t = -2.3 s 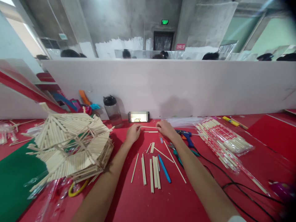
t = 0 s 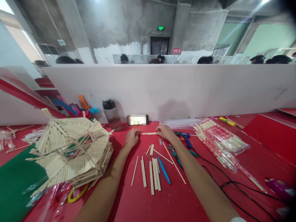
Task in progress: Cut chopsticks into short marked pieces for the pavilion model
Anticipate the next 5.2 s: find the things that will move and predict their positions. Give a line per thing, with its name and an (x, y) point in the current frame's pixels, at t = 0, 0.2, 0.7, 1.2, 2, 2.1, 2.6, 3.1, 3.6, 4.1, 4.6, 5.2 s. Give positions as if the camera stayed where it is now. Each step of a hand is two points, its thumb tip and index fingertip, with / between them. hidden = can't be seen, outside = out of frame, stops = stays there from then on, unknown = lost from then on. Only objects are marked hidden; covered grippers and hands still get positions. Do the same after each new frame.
left hand: (138, 133)/(141, 132) (138, 133)/(141, 132) (139, 133)/(142, 132) (139, 133)/(142, 133) (136, 134)/(139, 133) (136, 135)/(139, 134) (139, 140)/(143, 136) (140, 140)/(143, 135) (141, 141)/(145, 136) (143, 141)/(145, 136) (140, 140)/(142, 139) (134, 149)/(130, 156)
right hand: (158, 133)/(156, 132) (157, 134)/(156, 134) (157, 134)/(156, 133) (157, 134)/(156, 134) (157, 133)/(156, 133) (157, 133)/(156, 133) (157, 134)/(156, 133) (156, 134)/(156, 133) (156, 134)/(156, 133) (156, 134)/(156, 134) (159, 133)/(157, 132) (160, 152)/(158, 149)

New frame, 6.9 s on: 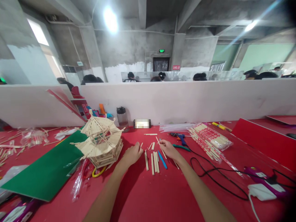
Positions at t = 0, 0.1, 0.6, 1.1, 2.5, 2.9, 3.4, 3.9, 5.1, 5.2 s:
long wooden chopstick: (161, 147) (161, 147) (162, 145) (164, 153) (162, 147) (161, 145) (161, 141) (162, 140) stops
left hand: (140, 149)/(140, 149) (142, 148)/(142, 148) (139, 150)/(138, 150) (145, 149)/(148, 147) (150, 150)/(152, 152) (152, 148)/(156, 147) (151, 146)/(152, 145) (151, 145)/(149, 144) (154, 147)/(153, 146) (154, 147)/(153, 146)
right hand: (160, 145)/(159, 145) (159, 144)/(159, 145) (162, 142)/(162, 142) (162, 148)/(161, 145) (163, 150)/(162, 145) (159, 144)/(160, 144) (161, 140)/(161, 141) (163, 140)/(164, 138) (159, 142)/(159, 139) (159, 142)/(159, 138)

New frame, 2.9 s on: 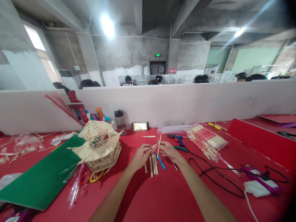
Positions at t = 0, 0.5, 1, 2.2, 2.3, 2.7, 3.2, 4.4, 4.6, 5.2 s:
long wooden chopstick: (159, 147) (159, 143) (159, 142) (159, 141) (159, 141) (158, 141) (158, 143) (157, 142) (157, 142) (161, 141)
left hand: (150, 150)/(154, 149) (149, 148)/(150, 147) (149, 147)/(147, 146) (152, 149)/(151, 149) (152, 149)/(151, 149) (151, 147)/(150, 148) (153, 152)/(156, 147) (153, 154)/(156, 148) (153, 154)/(156, 148) (147, 150)/(149, 148)
right hand: (157, 146)/(158, 146) (158, 142)/(158, 143) (160, 142)/(162, 140) (157, 144)/(157, 141) (157, 144)/(157, 140) (156, 144)/(156, 140) (156, 145)/(155, 142) (156, 146)/(155, 142) (155, 146)/(155, 144) (158, 142)/(158, 140)

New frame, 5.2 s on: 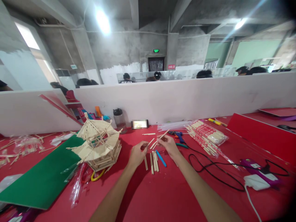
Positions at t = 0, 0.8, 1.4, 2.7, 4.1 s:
long wooden chopstick: (160, 138) (163, 137) (164, 136) (158, 148) (158, 141)
short chopstick piece: (152, 146) (152, 146) (152, 146) (140, 137) (155, 147)
left hand: (147, 147)/(149, 145) (151, 150)/(154, 150) (148, 149)/(150, 149) (136, 141)/(136, 140) (155, 153)/(157, 144)
right hand: (158, 140)/(158, 138) (163, 136)/(163, 135) (162, 137)/(163, 136) (154, 147)/(154, 150) (157, 140)/(157, 138)

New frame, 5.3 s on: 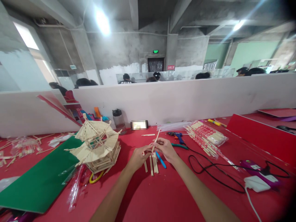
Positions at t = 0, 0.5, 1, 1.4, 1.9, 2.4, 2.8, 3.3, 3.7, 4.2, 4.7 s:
long wooden chopstick: (156, 141) (155, 141) (156, 141) (157, 139) (155, 142) (155, 142) (154, 143) (153, 145) stops
short chopstick piece: (153, 148) (152, 149) (153, 148) (154, 148) (153, 150) (153, 150) (152, 151) (151, 152) (150, 154) stops
left hand: (152, 153)/(155, 146) (152, 153)/(154, 147) (154, 151)/(153, 149) (154, 154)/(155, 149) (153, 154)/(154, 153) (157, 156)/(157, 154) (156, 153)/(154, 158) (155, 156)/(152, 161) (153, 150)/(153, 155) stops
right hand: (154, 143)/(154, 141) (154, 144)/(153, 142) (153, 145)/(154, 143) (155, 142)/(156, 142) (153, 144)/(155, 145) (152, 146)/(154, 146) (152, 146)/(152, 146) (152, 147)/(152, 146) (151, 148)/(151, 146) (151, 149)/(152, 148) (152, 149)/(153, 149)

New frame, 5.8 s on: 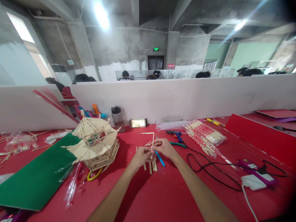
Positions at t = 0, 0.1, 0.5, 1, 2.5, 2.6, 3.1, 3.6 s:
long wooden chopstick: (153, 146) (152, 145) (146, 141) stops
short chopstick piece: (152, 154) (151, 153) (146, 149) stops
blue marker pen: (160, 158) (160, 158) (159, 158) (156, 146) (156, 144) stops
left hand: (157, 151)/(155, 154) (156, 150)/(154, 153) (150, 145)/(149, 148) stops
right hand: (152, 147)/(152, 146) (152, 145)/(152, 144) (157, 155)/(157, 152) (156, 142)/(153, 141) (152, 144)/(150, 144) stops

